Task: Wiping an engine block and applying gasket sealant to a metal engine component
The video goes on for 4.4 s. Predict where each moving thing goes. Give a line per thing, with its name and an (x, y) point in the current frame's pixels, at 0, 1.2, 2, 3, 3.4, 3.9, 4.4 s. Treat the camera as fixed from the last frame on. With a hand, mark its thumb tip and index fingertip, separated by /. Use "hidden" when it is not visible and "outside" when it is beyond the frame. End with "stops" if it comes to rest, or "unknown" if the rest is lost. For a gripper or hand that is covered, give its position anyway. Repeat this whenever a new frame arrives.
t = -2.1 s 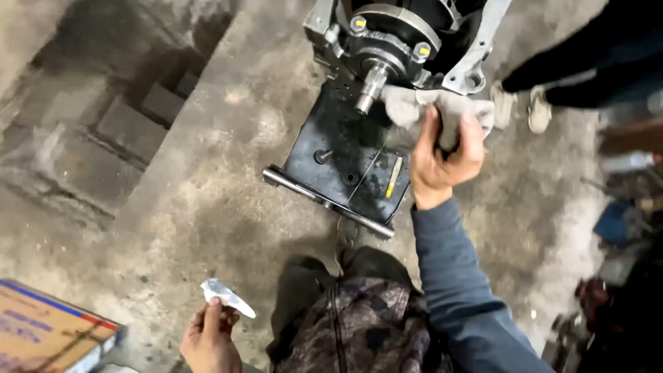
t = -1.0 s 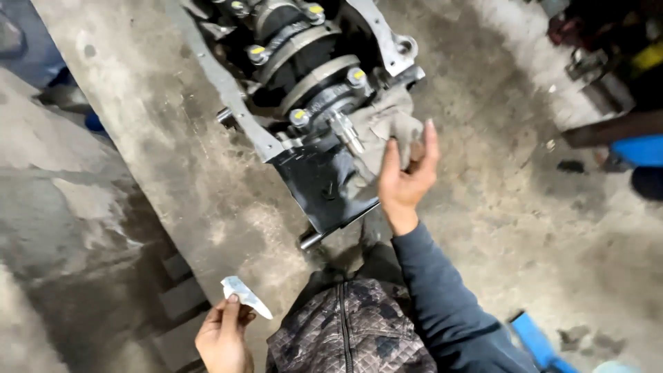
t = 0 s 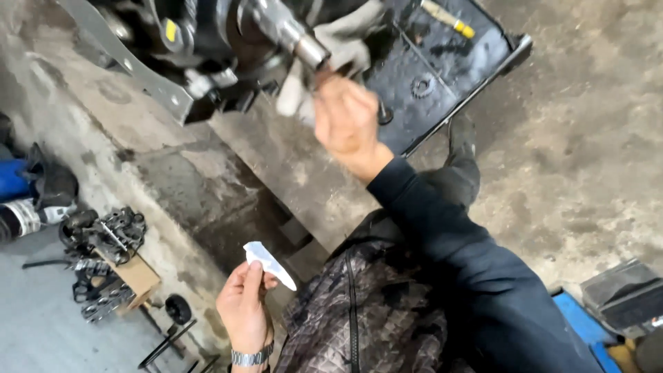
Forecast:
grey cloth rag: (323, 64) (263, 99) (282, 109) (375, 142) (391, 150) stops
white paper scrap with sealant: (269, 264) (255, 283) (255, 286) (286, 257) (283, 279) (282, 266) (256, 220)
left hand: (255, 264)/(259, 258) (241, 282)/(246, 277) (239, 286)/(249, 281) (273, 258)/(275, 252) (272, 271)/(275, 270) (269, 261)/(281, 269) (244, 213)/(252, 212)
right hand: (320, 89)/(320, 86) (261, 127)/(287, 120) (256, 155)/(235, 140) (354, 172)/(357, 153) (279, 305)/(258, 271) (304, 286)/(278, 240) (240, 182)/(239, 94)

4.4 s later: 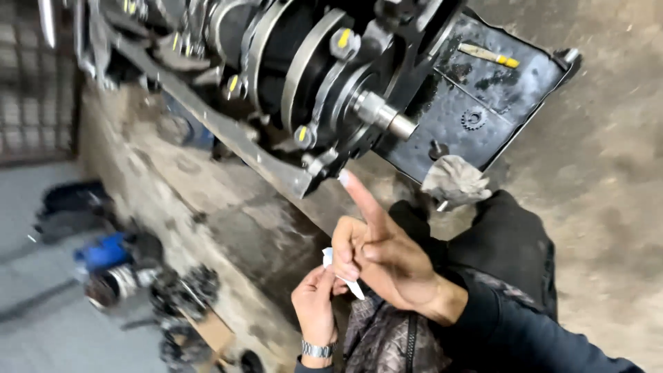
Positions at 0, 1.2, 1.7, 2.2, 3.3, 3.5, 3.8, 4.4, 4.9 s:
white paper scrap with sealant: (343, 273) (301, 228) (303, 216) (306, 203) (329, 231) (327, 229) (322, 229) (314, 218) (312, 217)
left hand: (332, 267)/(338, 265) (292, 221)/(297, 215) unknown
right hand: (363, 250)/(346, 176) (332, 231)/(343, 190) (312, 273)/(333, 197) (316, 258)/(335, 198) (345, 253)/(338, 231) (363, 254)/(344, 232) (367, 278)/(347, 236) (316, 245)/(320, 197) (306, 237)/(322, 196)

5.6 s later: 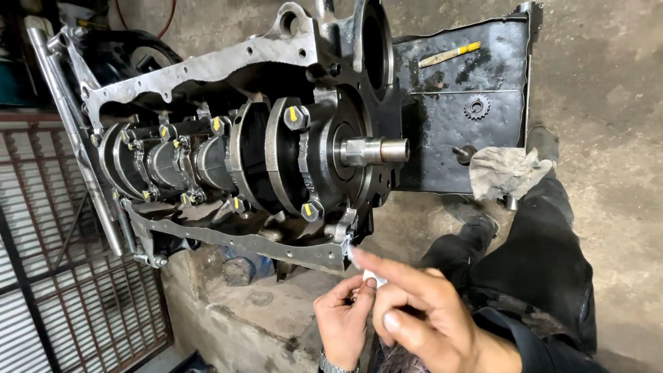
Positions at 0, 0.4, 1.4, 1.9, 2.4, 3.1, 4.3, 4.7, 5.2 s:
white paper scrap with sealant: (374, 280) (373, 274) (384, 283) (377, 271) (384, 291) (375, 270) (393, 297) (373, 266) (393, 290)
left hand: (370, 283)/(373, 282) (373, 281)/(376, 281) (378, 279)/(379, 278) (376, 280)/(377, 277) (375, 280)/(378, 280) (376, 280)/(379, 278) (378, 276)/(375, 272) (374, 274)/(373, 265) (380, 275)/(381, 270)
right hand: (380, 316)/(354, 250) (386, 296)/(356, 241) (421, 274)/(361, 227) (381, 279)/(356, 224) (382, 266)/(350, 237) (404, 279)/(375, 226) (395, 279)/(387, 215) (417, 262)/(397, 213) (406, 263)/(391, 204)

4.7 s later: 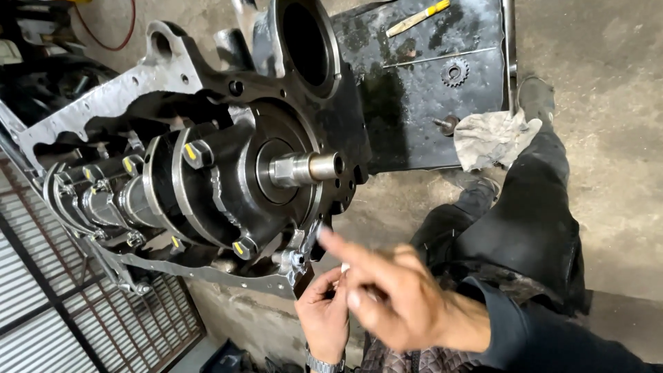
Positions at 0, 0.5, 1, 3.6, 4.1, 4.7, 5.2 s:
white paper scrap with sealant: (346, 269) (367, 294) (355, 263) hidden hidden (366, 269) (360, 284)
left hand: (348, 278)/(347, 269) (352, 280)/(353, 274) (320, 278)/(335, 275) unknown
right hand: (356, 290)/(332, 238) (340, 297)/(323, 229) (327, 337)/(307, 263) (373, 242)/(356, 188) (359, 253)/(356, 192) (397, 227)/(393, 201) (477, 152)/(481, 135)

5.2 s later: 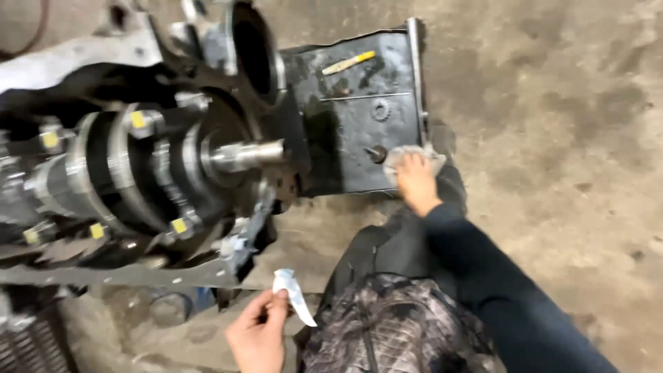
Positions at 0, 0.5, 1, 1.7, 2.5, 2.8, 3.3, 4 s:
grey cloth rag: (410, 162) (289, 210) (351, 230) (296, 225) (286, 287) (271, 222) (273, 189) (335, 190)
white paper scrap with sealant: (293, 294) (273, 312) (264, 311) (291, 304) (278, 317) (269, 329) (260, 324) (233, 316)
left hand: (281, 294)/(277, 290) (260, 312)/(262, 307) (254, 306)/(255, 303) (275, 306)/(277, 305) (262, 318)/(268, 313) (253, 330)/(259, 323) (247, 324)/(253, 317) (219, 316)/(226, 310)
right hand: (397, 175)/(399, 160) (282, 190)/(279, 198) (282, 214)/(278, 227) (275, 241)/(280, 265) (262, 317)/(262, 332) (212, 305)/(225, 263) (169, 310)/(182, 279) (273, 266)/(256, 244)

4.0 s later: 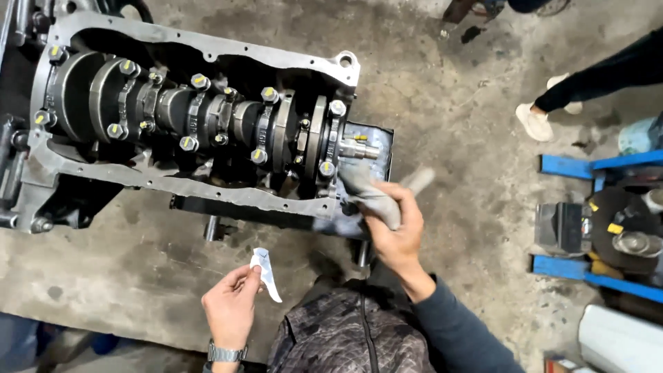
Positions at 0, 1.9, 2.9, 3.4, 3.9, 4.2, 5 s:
grey cloth rag: (375, 197) outside stops
white paper scrap with sealant: (265, 273) outside (441, 69) (396, 49) (391, 73) (392, 55) (388, 64)
left hand: (256, 268)/(257, 268) outside (433, 68)/(432, 64) (389, 51)/(387, 47) (381, 69)/(384, 73) (384, 51)/(388, 53) (379, 58)/(384, 62)
right hand: (370, 210)/(374, 192) outside/(470, 372) (458, 62)/(446, 46) (449, 17)/(420, 30) (417, 54)/(401, 47) (413, 58)/(398, 51) (412, 48)/(397, 45)

